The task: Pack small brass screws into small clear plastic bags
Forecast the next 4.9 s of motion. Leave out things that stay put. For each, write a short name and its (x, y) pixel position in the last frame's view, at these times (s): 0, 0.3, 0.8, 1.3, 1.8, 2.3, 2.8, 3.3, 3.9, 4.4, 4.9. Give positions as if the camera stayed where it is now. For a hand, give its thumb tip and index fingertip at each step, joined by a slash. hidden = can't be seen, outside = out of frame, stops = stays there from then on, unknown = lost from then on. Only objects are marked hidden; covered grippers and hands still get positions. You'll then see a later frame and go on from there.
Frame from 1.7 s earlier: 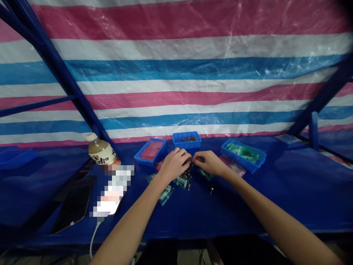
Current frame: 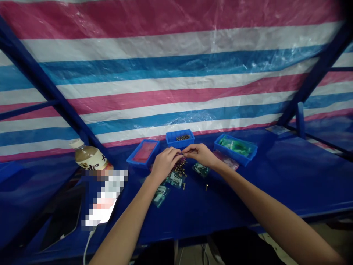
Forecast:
right hand: (185, 155)/(182, 153) (185, 155)/(182, 149) (186, 153)/(184, 157) (187, 155)/(185, 158) (187, 157)/(187, 158) (185, 157)/(187, 159) (186, 154)/(184, 157) stops

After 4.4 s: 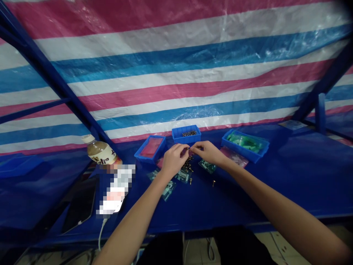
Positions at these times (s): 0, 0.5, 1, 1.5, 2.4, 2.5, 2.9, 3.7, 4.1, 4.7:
small brass screw: (190, 149) (190, 149) (190, 149) (192, 139) hidden hidden hidden hidden hidden hidden
small brass screw: hidden hidden hidden hidden (189, 148) (189, 148) (189, 150) (190, 153) (196, 136) hidden
left hand: (186, 151)/(190, 148) (186, 152)/(190, 149) (187, 153)/(190, 149) (175, 150)/(176, 148) (189, 152)/(188, 149) (190, 152)/(188, 148) (188, 152)/(188, 150) (188, 155)/(188, 153) (183, 151)/(182, 145) (183, 151)/(183, 149)
right hand: (192, 149)/(191, 153) (192, 151)/(191, 153) (193, 153)/(191, 154) (192, 141)/(193, 140) (190, 148)/(189, 148) (189, 149)/(189, 149) (190, 149)/(190, 152) (195, 156)/(193, 158) (197, 137)/(197, 137) (208, 168)/(205, 160)

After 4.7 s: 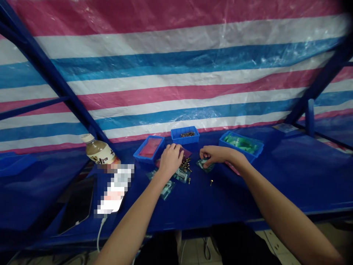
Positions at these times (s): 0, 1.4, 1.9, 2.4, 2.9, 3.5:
small clear greenish plastic bag: (206, 165) (189, 146) (245, 126) (245, 140) (243, 141) hidden
left hand: (182, 151)/(182, 149) (191, 152)/(188, 151) (183, 145)/(184, 141) (183, 146)/(183, 142) stops
right hand: (206, 168)/(203, 160) (191, 144)/(192, 148) (239, 130)/(238, 130) (253, 141)/(250, 140) (250, 147)/(248, 143) (247, 128)/(249, 136)

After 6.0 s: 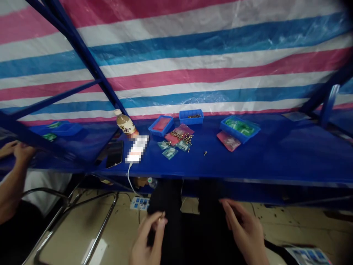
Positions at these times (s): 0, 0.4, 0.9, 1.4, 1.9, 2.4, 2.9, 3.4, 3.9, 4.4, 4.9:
pink plastic bag of parts: (228, 141) (228, 141) (228, 141) (228, 141) (228, 141) (228, 141) (228, 141) (228, 141) (228, 141) (224, 143) (190, 125)
small brass screw: (163, 216) (196, 194) (192, 151) (189, 118) hidden hidden hidden hidden hidden hidden hidden
small brass screw: hidden hidden hidden hidden hidden (192, 129) (190, 128) (192, 119) hidden hidden hidden
left hand: (161, 221)/(162, 212) (192, 199)/(197, 195) (191, 146)/(191, 157) (183, 119)/(182, 122) (185, 125)/(182, 130) (193, 130)/(192, 130) (189, 129)/(190, 128) (179, 127)/(184, 119) (185, 126)/(183, 127) (189, 129)/(188, 130) (191, 125)/(192, 124)
right hand: (230, 209)/(225, 204) (202, 202)/(193, 193) (195, 150)/(192, 155) (190, 120)/(189, 121) (190, 136)/(190, 135) (193, 131)/(190, 129) (192, 129)/(190, 130) (192, 121)/(191, 120) (212, 129)/(214, 131) (215, 132)/(216, 133) (194, 122)/(196, 124)

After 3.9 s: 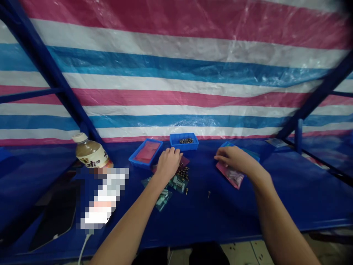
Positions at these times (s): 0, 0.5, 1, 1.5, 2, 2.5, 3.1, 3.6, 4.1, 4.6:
pink plastic bag of parts: (231, 174) (231, 176) (191, 154) (195, 152) (192, 147) (192, 150) (173, 137) (148, 145) (150, 148) (148, 151)
left hand: (182, 154)/(179, 154) (188, 158)/(185, 159) (193, 155)/(191, 152) (196, 158)/(194, 153) (194, 158)/(191, 152) (190, 157)/(188, 148) (175, 145)/(169, 144) (139, 142)/(136, 146) (144, 150)/(140, 149) (158, 148)/(152, 148)
right hand: (215, 158)/(217, 160) (218, 162)/(218, 162) (196, 151)/(197, 152) (202, 147)/(200, 151) (199, 154)/(197, 152) (198, 154)/(196, 153) (197, 152)/(196, 151) (198, 153)/(197, 155) (198, 154)/(196, 155) (194, 163)/(188, 162)

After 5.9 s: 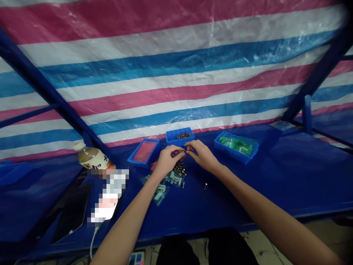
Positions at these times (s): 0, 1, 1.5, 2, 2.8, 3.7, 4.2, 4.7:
small brass screw: (185, 150) (187, 158) (189, 143) hidden hidden hidden hidden hidden
small brass screw: hidden hidden hidden hidden (184, 152) (184, 156) (186, 159) (186, 142)
left hand: (185, 153)/(185, 151) (173, 148)/(173, 146) (165, 145)/(164, 145) (168, 147)/(167, 148) (183, 153)/(183, 154) (184, 158)/(184, 157) (184, 160)/(185, 160) (167, 142)/(170, 144)
right hand: (188, 152)/(184, 148) (188, 159)/(186, 160) (189, 144)/(189, 141) (184, 164)/(182, 164) (186, 155)/(185, 154) (186, 156)/(185, 159) (187, 160)/(187, 162) (187, 144)/(187, 145)

